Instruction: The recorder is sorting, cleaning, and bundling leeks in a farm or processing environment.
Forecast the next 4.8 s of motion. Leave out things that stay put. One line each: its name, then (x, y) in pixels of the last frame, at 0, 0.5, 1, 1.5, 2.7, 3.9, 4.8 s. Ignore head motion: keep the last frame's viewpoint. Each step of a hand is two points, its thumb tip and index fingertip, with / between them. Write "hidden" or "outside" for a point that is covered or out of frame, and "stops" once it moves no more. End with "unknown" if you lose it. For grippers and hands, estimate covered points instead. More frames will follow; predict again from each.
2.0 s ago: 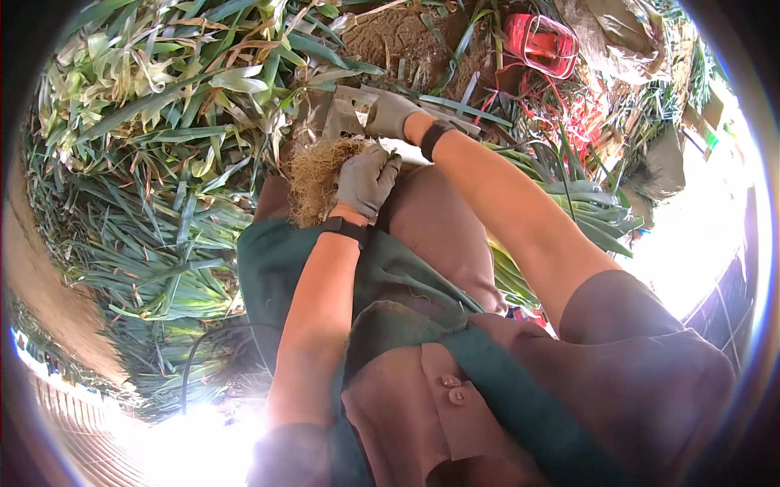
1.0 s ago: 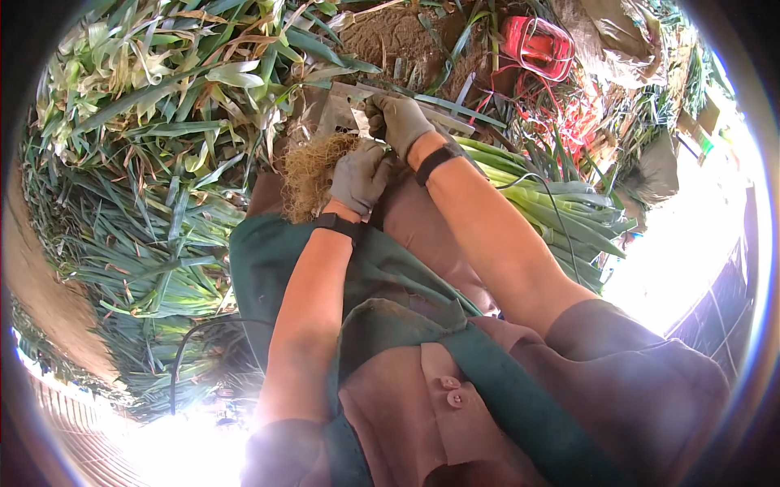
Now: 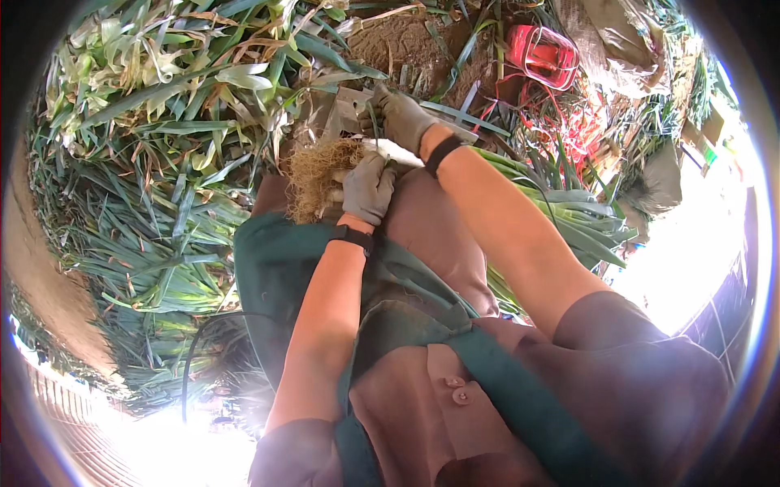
green binding strip: (374, 129) (367, 144) (362, 150) (389, 147) (353, 182) hidden (348, 189)
left hand: (387, 170)/(380, 169) (383, 175)/(376, 175) (369, 164)/(376, 165) (386, 156)/(393, 164) (354, 148)/(355, 166) (365, 178)/(363, 166) (366, 165)/(354, 152)
right hand: (360, 112)/(355, 110) (359, 129)/(354, 124) (365, 120)/(364, 118) (386, 112)/(383, 108) (381, 168)/(375, 170) (339, 161)/(344, 140) (372, 175)/(377, 174)

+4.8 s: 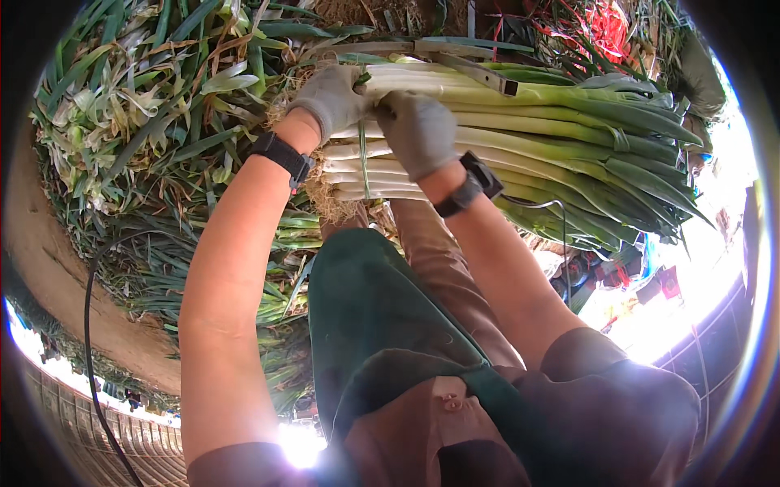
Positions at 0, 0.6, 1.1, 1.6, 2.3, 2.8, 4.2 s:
green binding strip: (362, 134) (364, 131) (364, 132) (362, 135) (366, 137) (366, 170) (362, 140)
left hand: (374, 100)/(358, 93) (346, 100)/(343, 101) (359, 114)/(347, 113) (336, 88)/(338, 79) (377, 94)/(371, 95) (377, 99)/(362, 99) (349, 113)/(350, 109)
right hand: (382, 108)/(390, 107) (377, 110)/(375, 117) (373, 111)/(369, 105) (357, 92)/(356, 82) (377, 90)/(372, 84) (380, 89)/(378, 78) (399, 60)/(400, 45)

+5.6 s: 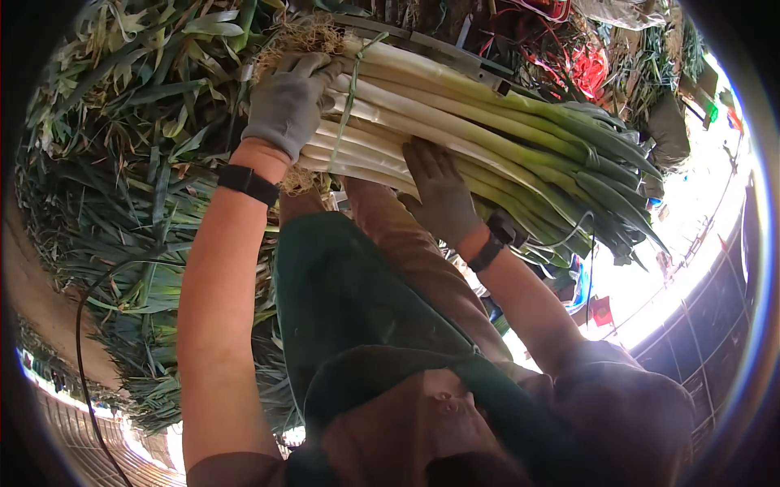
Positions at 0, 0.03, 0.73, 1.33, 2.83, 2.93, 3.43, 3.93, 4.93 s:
large bundle of leeks: (457, 131) (459, 130) (466, 136) (480, 145) (435, 139) stops
left hand: (326, 94)/(338, 66) (325, 93)/(337, 63) (327, 87)/(342, 59) (416, 170)/(419, 134) (346, 313)/(345, 308) (359, 313)/(361, 309) (382, 304)/(387, 305) (361, 292)/(360, 287) (364, 325)/(370, 321)
right hand: (406, 191)/(408, 145) (405, 190)/(407, 142) (442, 207)/(446, 154) (483, 214)/(486, 167) (405, 248)/(396, 230) (390, 265)/(382, 248) (352, 306)/(352, 294) (306, 295)/(302, 286) (322, 289)/(318, 284)

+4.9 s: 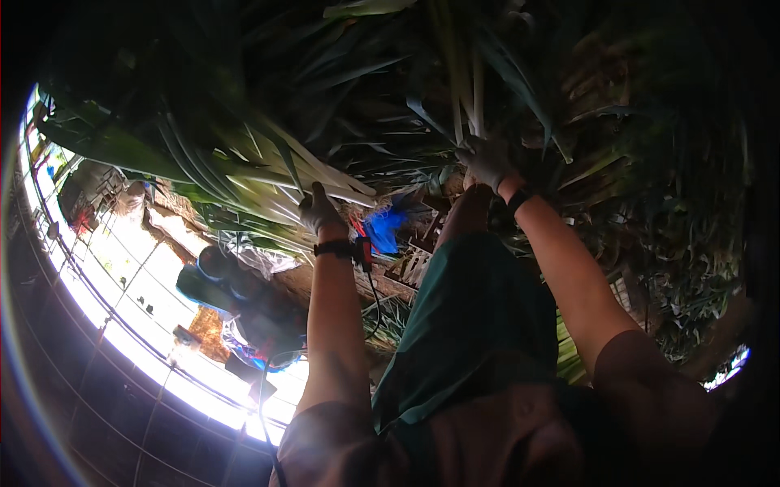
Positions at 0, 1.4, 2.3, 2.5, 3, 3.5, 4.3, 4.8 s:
large bundle of leeks: (573, 341) (573, 341) (573, 341) (573, 341) (573, 341) (573, 341) (568, 332) (564, 316)
single leek: (286, 156) (538, 331) (628, 358) (548, 406) (557, 377) (527, 398) (566, 369) (581, 345)
left hand: (315, 181)/(319, 189) (442, 308)/(456, 261) (662, 391)/(663, 361) (643, 370)/(638, 362) (621, 305)/(618, 294) (619, 152)/(637, 107) (642, 288)/(642, 279) (642, 285)/(642, 277)
right hand: (457, 154)/(462, 147) (636, 320)/(639, 318) (596, 412)/(637, 369) (531, 444)/(532, 418) (528, 404)/(533, 395) (508, 427)/(507, 420) (549, 380)/(546, 380) (563, 350)/(559, 350)

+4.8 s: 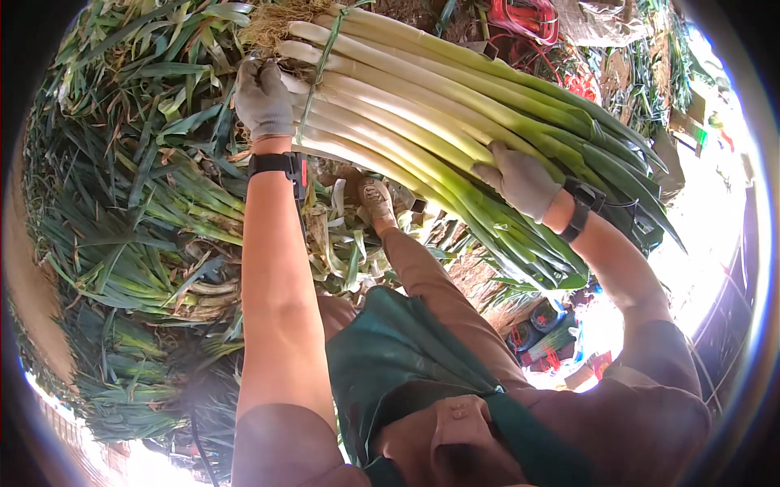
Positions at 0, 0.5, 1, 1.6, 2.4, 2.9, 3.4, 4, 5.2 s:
large bundle of leeks: (445, 122) (459, 131) (460, 134) (469, 150) (474, 158) (480, 158) (487, 156) (495, 162) (505, 157)
single leek: (451, 136) (471, 142) (474, 143) hidden hidden hidden hidden hidden hidden
left hand: (266, 58)/(260, 60) (257, 58)/(247, 60) (258, 55)/(235, 52) (456, 126)/(456, 114) (503, 164)/(500, 144) (518, 161)/(522, 132) (527, 150)/(521, 95) (529, 150)/(522, 99) (531, 142)/(527, 129)
right hand: (478, 167)/(492, 155) (519, 197)/(522, 160) (543, 203)/(539, 174) (528, 193)/(524, 163) (543, 222)/(566, 179) (538, 218)/(554, 180) (562, 160)/(574, 142) (564, 123)/(566, 123) (575, 125)/(575, 128)

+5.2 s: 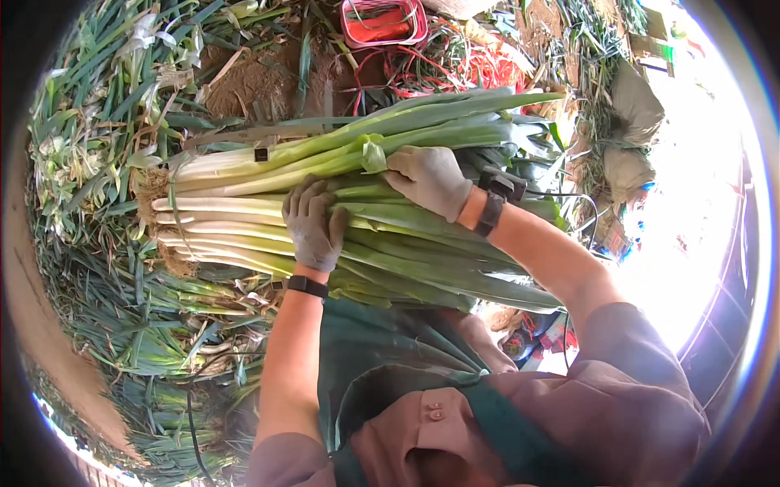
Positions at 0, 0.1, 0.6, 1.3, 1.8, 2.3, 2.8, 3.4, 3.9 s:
large bundle of leeks: (360, 207) (356, 206) (361, 205) (363, 198) (393, 208) (410, 202) (415, 207) (413, 210) (387, 171)
torn green leek leaf: (380, 153) (389, 155) (604, 125) hidden hidden hidden hidden hidden hidden
left hand: (339, 206)/(332, 196) (334, 205)/(327, 195) (332, 206)/(322, 196) (397, 128)/(367, 126) (401, 168)/(385, 146) (447, 207)/(415, 148) (475, 200)/(452, 163) (468, 196)/(448, 158) (489, 203)/(459, 165)
right hand: (383, 163)/(394, 161) (385, 162)/(392, 171) (686, 104)/(686, 88) (388, 120)/(388, 122) (461, 170)/(469, 162) (479, 178)/(479, 177) (460, 178)/(465, 173) (447, 167)/(434, 154) (386, 87)/(384, 83)

